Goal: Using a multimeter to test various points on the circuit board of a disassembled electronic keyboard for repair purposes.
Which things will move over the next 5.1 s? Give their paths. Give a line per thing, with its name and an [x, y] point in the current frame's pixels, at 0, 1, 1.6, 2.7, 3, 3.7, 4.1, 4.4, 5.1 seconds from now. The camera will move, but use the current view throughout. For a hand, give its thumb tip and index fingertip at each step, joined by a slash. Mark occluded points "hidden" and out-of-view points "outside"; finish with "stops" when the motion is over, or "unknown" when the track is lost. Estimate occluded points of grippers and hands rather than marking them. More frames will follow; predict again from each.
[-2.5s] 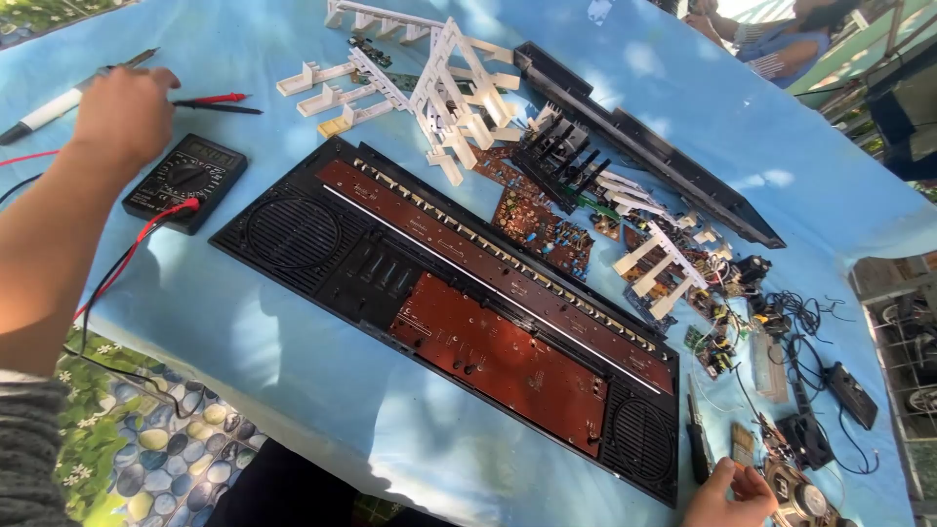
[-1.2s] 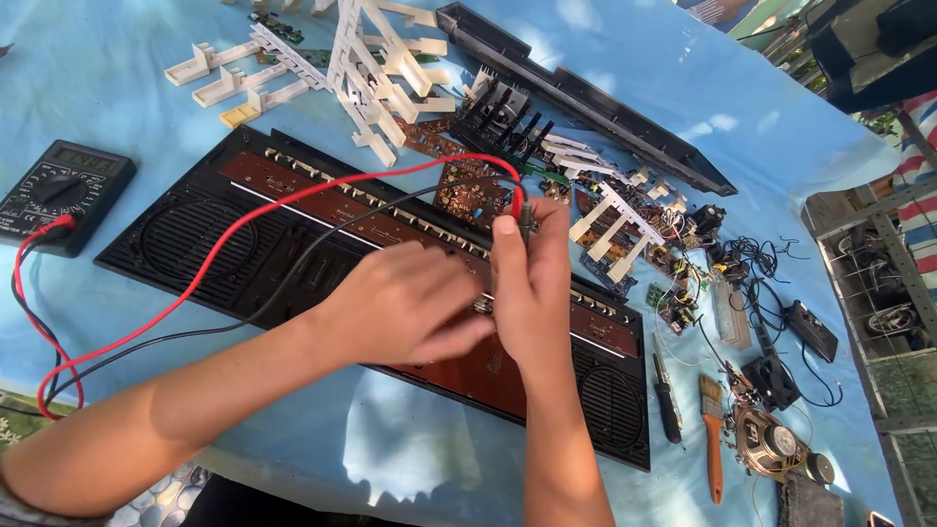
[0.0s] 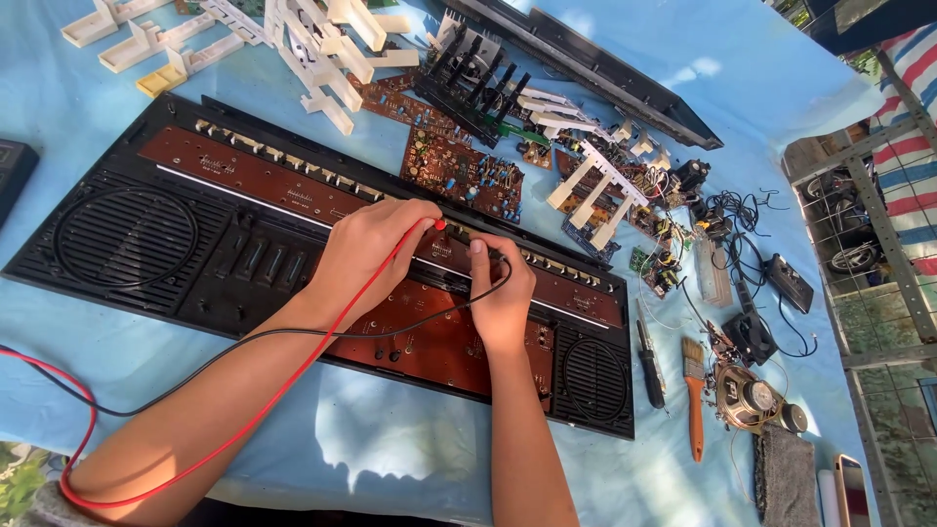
red multimeter probe: [439, 224] [436, 227] [435, 227] [435, 227] [435, 227] [435, 227] [434, 226] [447, 226] [457, 240]
black multimeter probe: [486, 249] [463, 237] [462, 235] [460, 236] [460, 235] [457, 235] [458, 235] [513, 260] [509, 255]
left hand: [421, 220]/[438, 223] [420, 225]/[436, 232] [420, 225]/[433, 235] [421, 224]/[433, 237] [421, 223]/[433, 236] [420, 224]/[430, 236] [418, 221]/[429, 234] [421, 225]/[444, 230] [423, 243]/[446, 247]
right hand: [483, 240]/[473, 236] [476, 238]/[466, 233] [476, 238]/[465, 232] [473, 239]/[463, 232] [473, 240]/[463, 232] [471, 240]/[462, 233] [471, 242]/[463, 235] [503, 239]/[494, 238] [510, 239]/[493, 241]

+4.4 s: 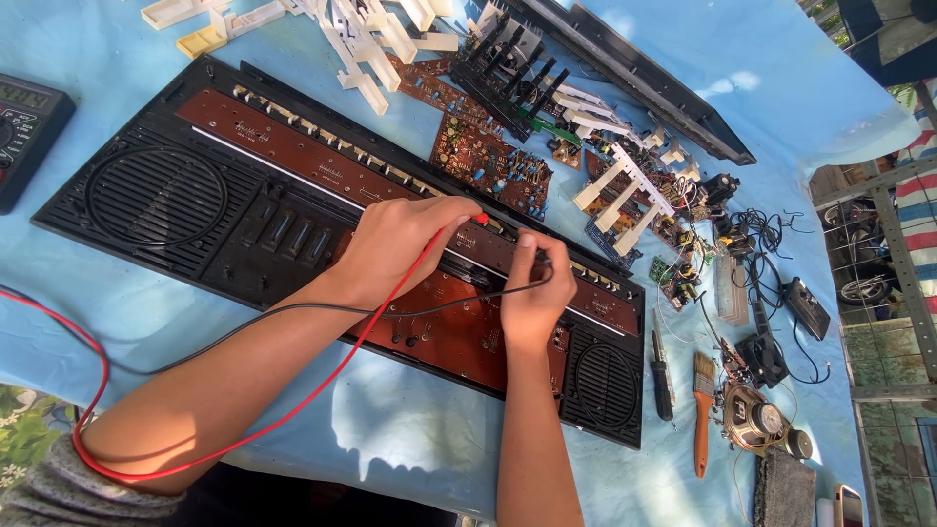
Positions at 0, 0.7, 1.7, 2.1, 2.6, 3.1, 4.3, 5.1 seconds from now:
red multimeter probe: [480, 218] [487, 233] [482, 230] [485, 232] [486, 235] stops
left hand: [453, 214]/[476, 222] [452, 232]/[475, 239] [453, 227]/[471, 232] [460, 231]/[478, 236] [466, 242]/[480, 247] [464, 243]/[477, 248] [465, 251]/[479, 257] [465, 251]/[479, 257]

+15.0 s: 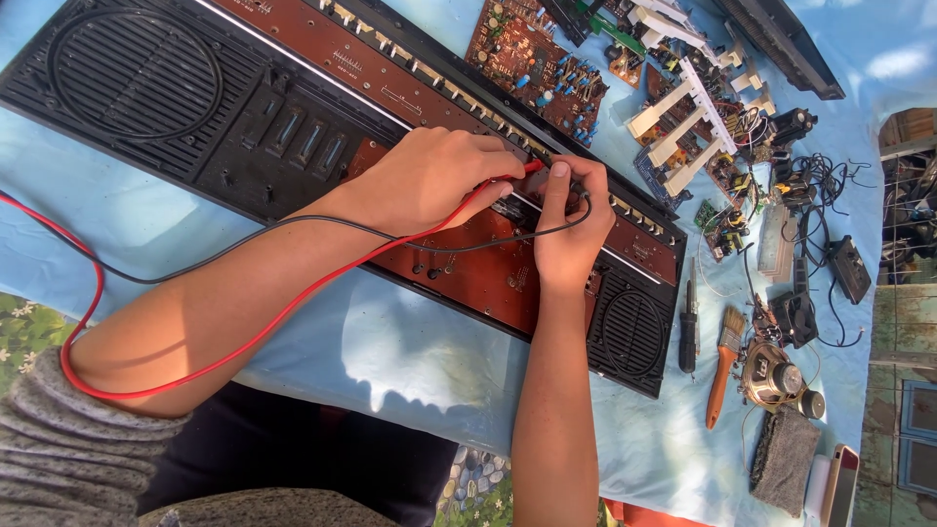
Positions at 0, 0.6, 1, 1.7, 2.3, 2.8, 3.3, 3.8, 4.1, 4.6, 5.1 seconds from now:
left hand: [507, 181]/[519, 181] [505, 181]/[518, 182] [504, 184]/[518, 183] [500, 197]/[514, 183] [499, 199]/[514, 187] [499, 197]/[510, 187] [498, 196]/[509, 189] [499, 197]/[507, 191] [500, 189]/[509, 182] [499, 193]/[511, 182] [506, 199]/[508, 187]

